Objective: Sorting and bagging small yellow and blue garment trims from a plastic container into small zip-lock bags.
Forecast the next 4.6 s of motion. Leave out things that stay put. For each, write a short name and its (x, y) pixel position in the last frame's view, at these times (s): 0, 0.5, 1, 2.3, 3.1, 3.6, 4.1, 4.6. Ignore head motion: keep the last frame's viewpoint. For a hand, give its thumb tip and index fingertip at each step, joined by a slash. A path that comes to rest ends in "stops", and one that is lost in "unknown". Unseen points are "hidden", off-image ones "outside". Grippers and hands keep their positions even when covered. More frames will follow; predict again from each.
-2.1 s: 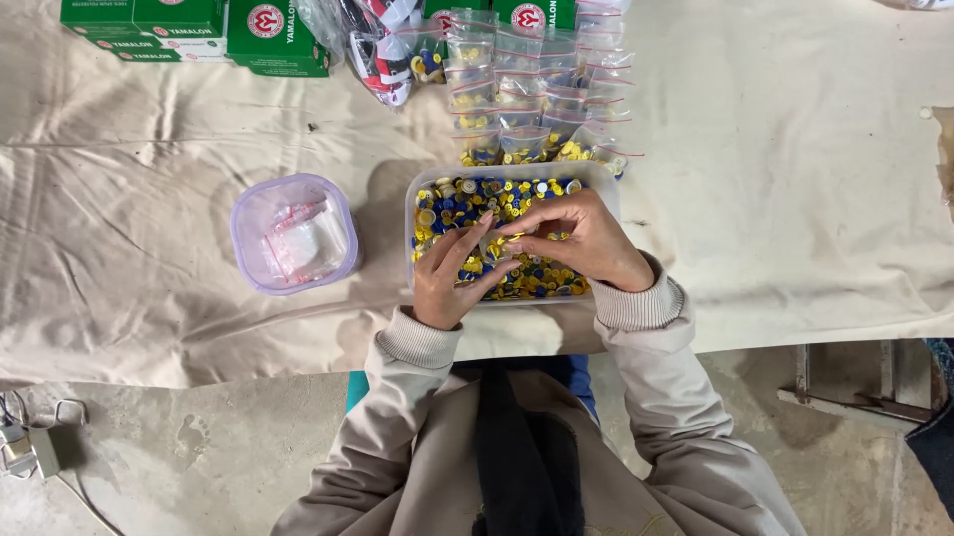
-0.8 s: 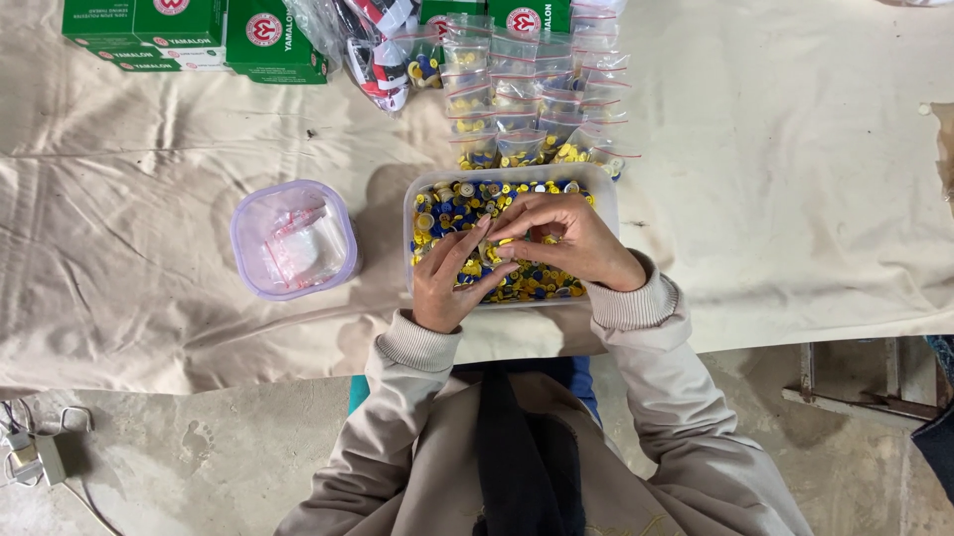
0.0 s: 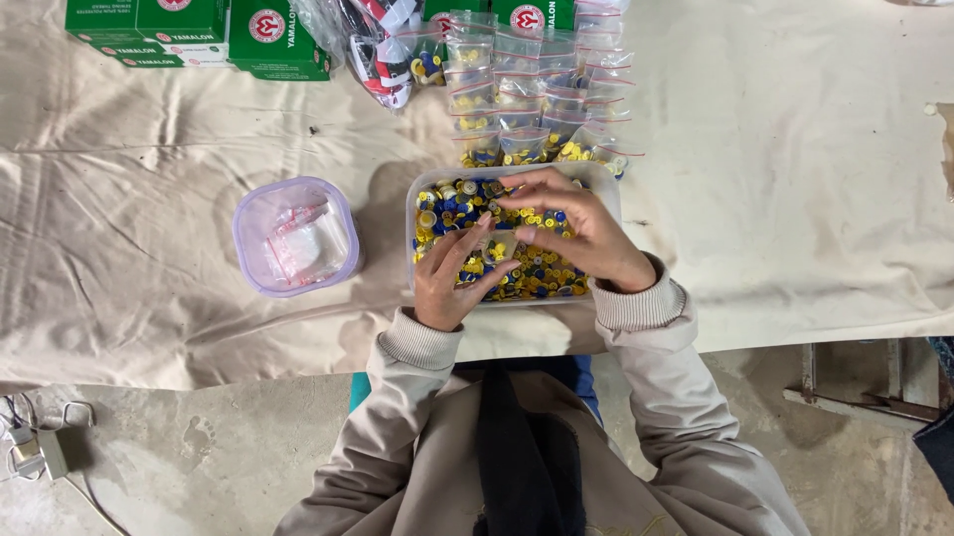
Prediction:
pinch of yellow and blue trims: hidden hidden (535, 251) (509, 244) (500, 229) (499, 234) (498, 231) hidden
right hand: (515, 232)/(496, 204) (520, 288)/(530, 275) (539, 251)/(533, 245) (515, 247)/(505, 240) (503, 231)/(493, 218) (504, 234)/(494, 220) (502, 234)/(494, 219) (496, 245)/(492, 227)

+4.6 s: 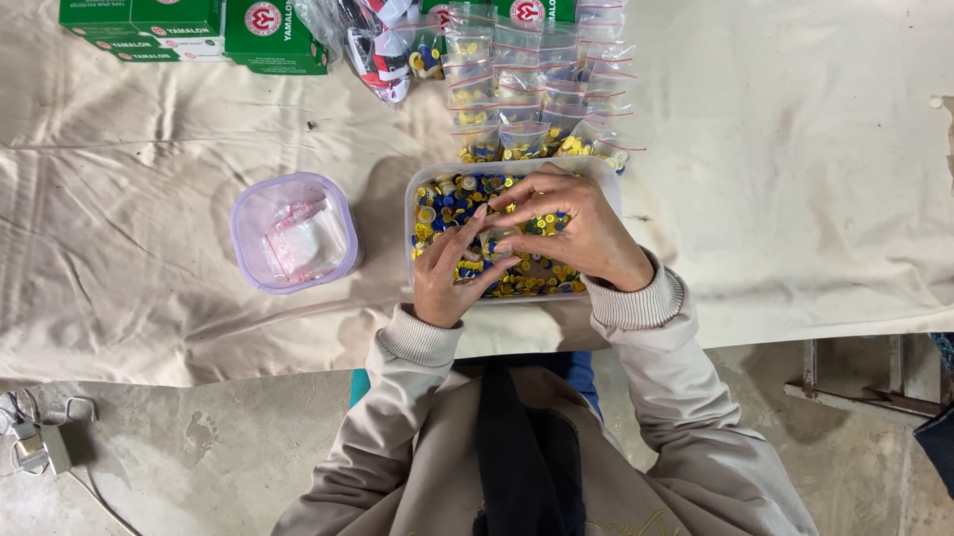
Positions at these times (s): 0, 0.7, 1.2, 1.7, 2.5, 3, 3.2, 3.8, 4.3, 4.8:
pinch of yellow and blue trims: hidden hidden (533, 237) (510, 222) (506, 228) (506, 229) (506, 229) (506, 231) hidden hidden
left hand: (510, 253)/(483, 208) (498, 242)/(456, 196) (514, 250)/(480, 204) (519, 254)/(488, 209) (517, 256)/(487, 208) (519, 256)/(488, 209) (519, 255)/(488, 210) (518, 256)/(487, 209) (524, 252)/(493, 204) (509, 247)/(471, 200)
right hand: (494, 242)/(491, 224) (501, 279)/(502, 265) (541, 237)/(536, 230) (515, 232)/(505, 215) (507, 237)/(496, 218) (510, 233)/(502, 223) (511, 236)/(503, 222) (511, 233)/(501, 220) (508, 244)/(496, 219) (516, 258)/(511, 237)

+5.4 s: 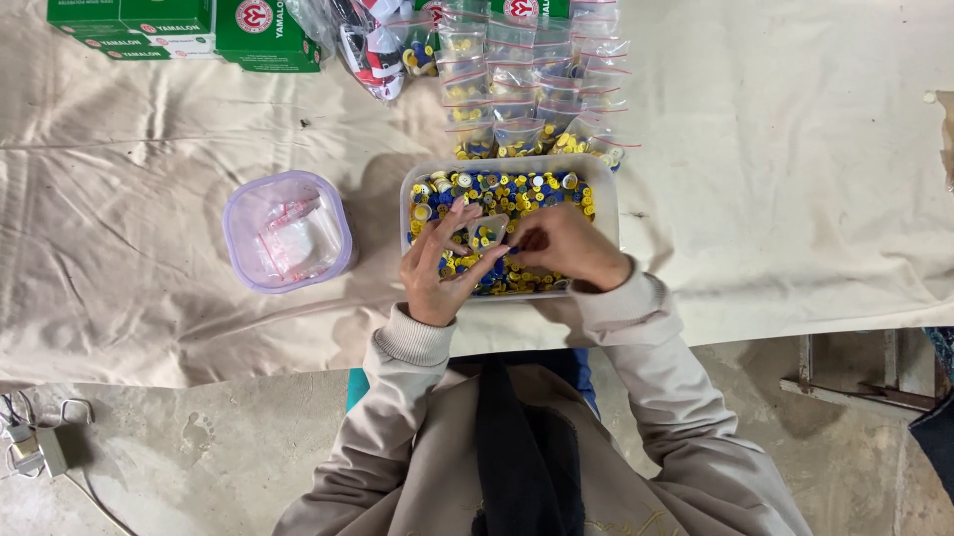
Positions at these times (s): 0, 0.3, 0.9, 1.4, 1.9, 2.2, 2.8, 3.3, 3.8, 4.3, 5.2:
small clear zip-lock bag: (486, 232) (503, 236) (505, 242) (506, 243) (506, 242) (507, 240) (477, 226) stops
pinch of blue trims: hidden (545, 226) (523, 233) (522, 236) (518, 238) hidden hidden hidden hidden hidden hidden
left hand: (502, 242)/(460, 197) (516, 250)/(487, 206) (518, 252)/(493, 209) (524, 250)/(499, 207) (522, 250)/(496, 206) (518, 252)/(495, 211) (492, 236)/(448, 193) (498, 237)/(460, 192) (503, 237)/(463, 190) (505, 237)/(471, 193) (495, 235)/(459, 196)
right hand: (510, 256)/(505, 246) (546, 239)/(537, 218) (524, 245)/(513, 227) (530, 245)/(517, 232) (528, 251)/(515, 236) (524, 241)/(512, 210) (518, 263)/(514, 250) (503, 276)/(506, 260) (512, 256)/(511, 254) (514, 217)/(507, 204) (518, 207)/(510, 205)

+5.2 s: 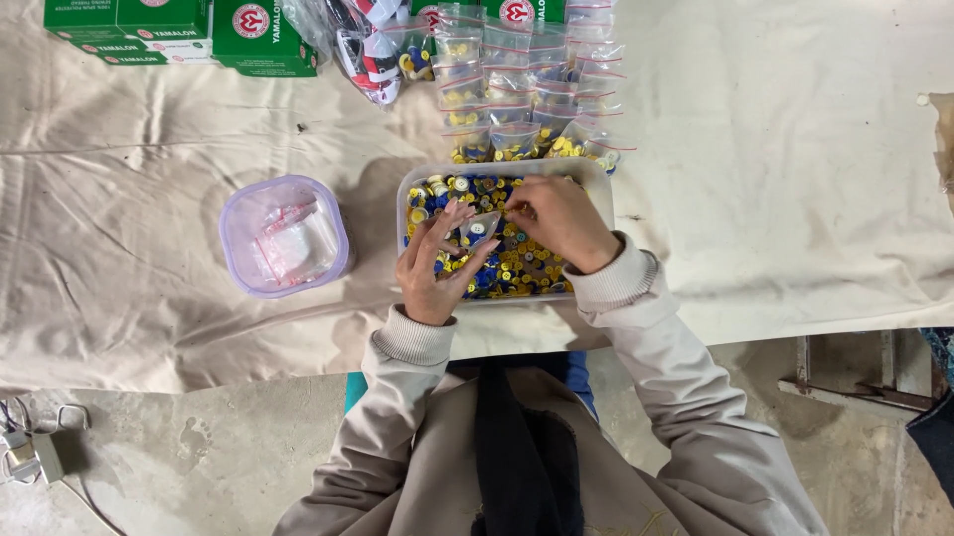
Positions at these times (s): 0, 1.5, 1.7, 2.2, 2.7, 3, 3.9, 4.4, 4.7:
right hand: (514, 210)/(506, 208) (505, 228)/(502, 201) (499, 231)/(498, 207) (501, 234)/(493, 212) (495, 238)/(492, 215) (496, 234)/(489, 218) (493, 234)/(476, 195) (503, 245)/(498, 231) (496, 263)/(489, 244)

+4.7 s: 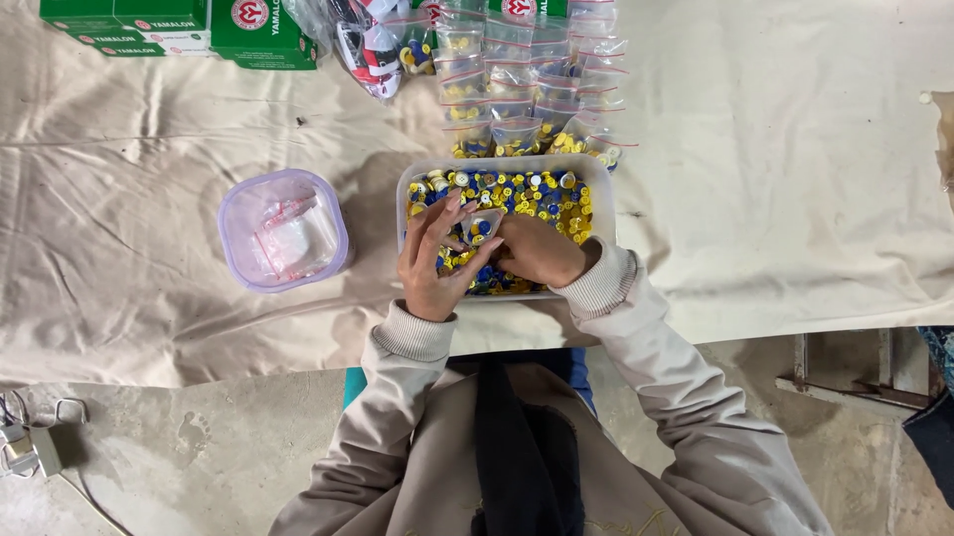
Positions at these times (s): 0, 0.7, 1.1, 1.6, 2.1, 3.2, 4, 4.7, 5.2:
pinch of yellow and blue trims: hidden (517, 209) (498, 216) hidden hidden hidden hidden hidden hidden
pinch of yellow and blue trims: hidden hidden hidden hidden hidden (497, 228) (486, 208) hidden hidden
right hand: (497, 259)/(489, 240) (518, 216)/(510, 199) (503, 218)/(490, 207) (501, 215)/(492, 190) (493, 272)/(501, 253) (501, 233)/(491, 224) (491, 213)/(485, 197) (485, 222)/(477, 207) (527, 205)/(519, 192)

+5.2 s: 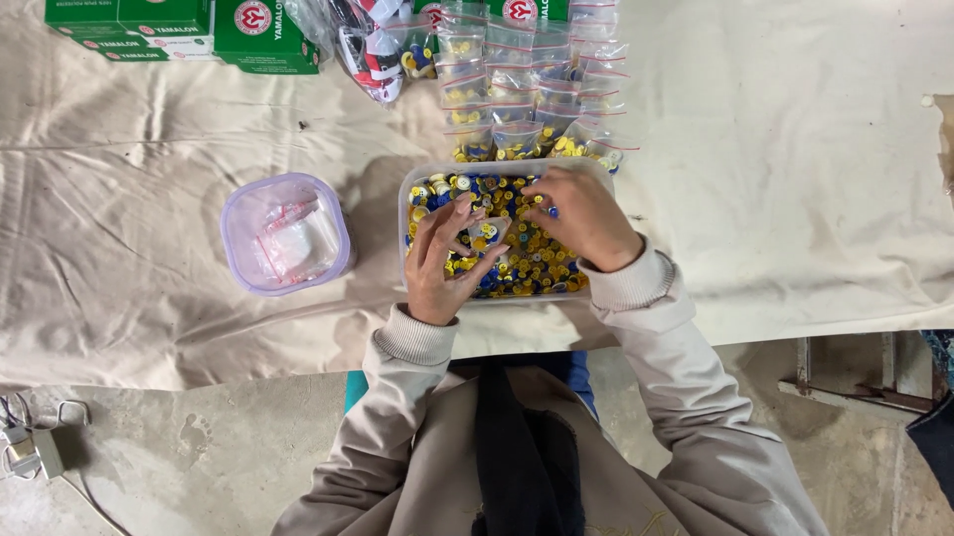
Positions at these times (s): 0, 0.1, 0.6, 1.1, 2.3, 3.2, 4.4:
pinch of yellow and blue trims: hidden hidden hidden (525, 197) (490, 227) hidden hidden
right hand: (528, 207)/(521, 194) (528, 220)/(523, 195) (519, 209)/(511, 197) (526, 199)/(522, 191) (493, 232)/(485, 213) (522, 233)/(525, 238) (498, 230)/(497, 227)

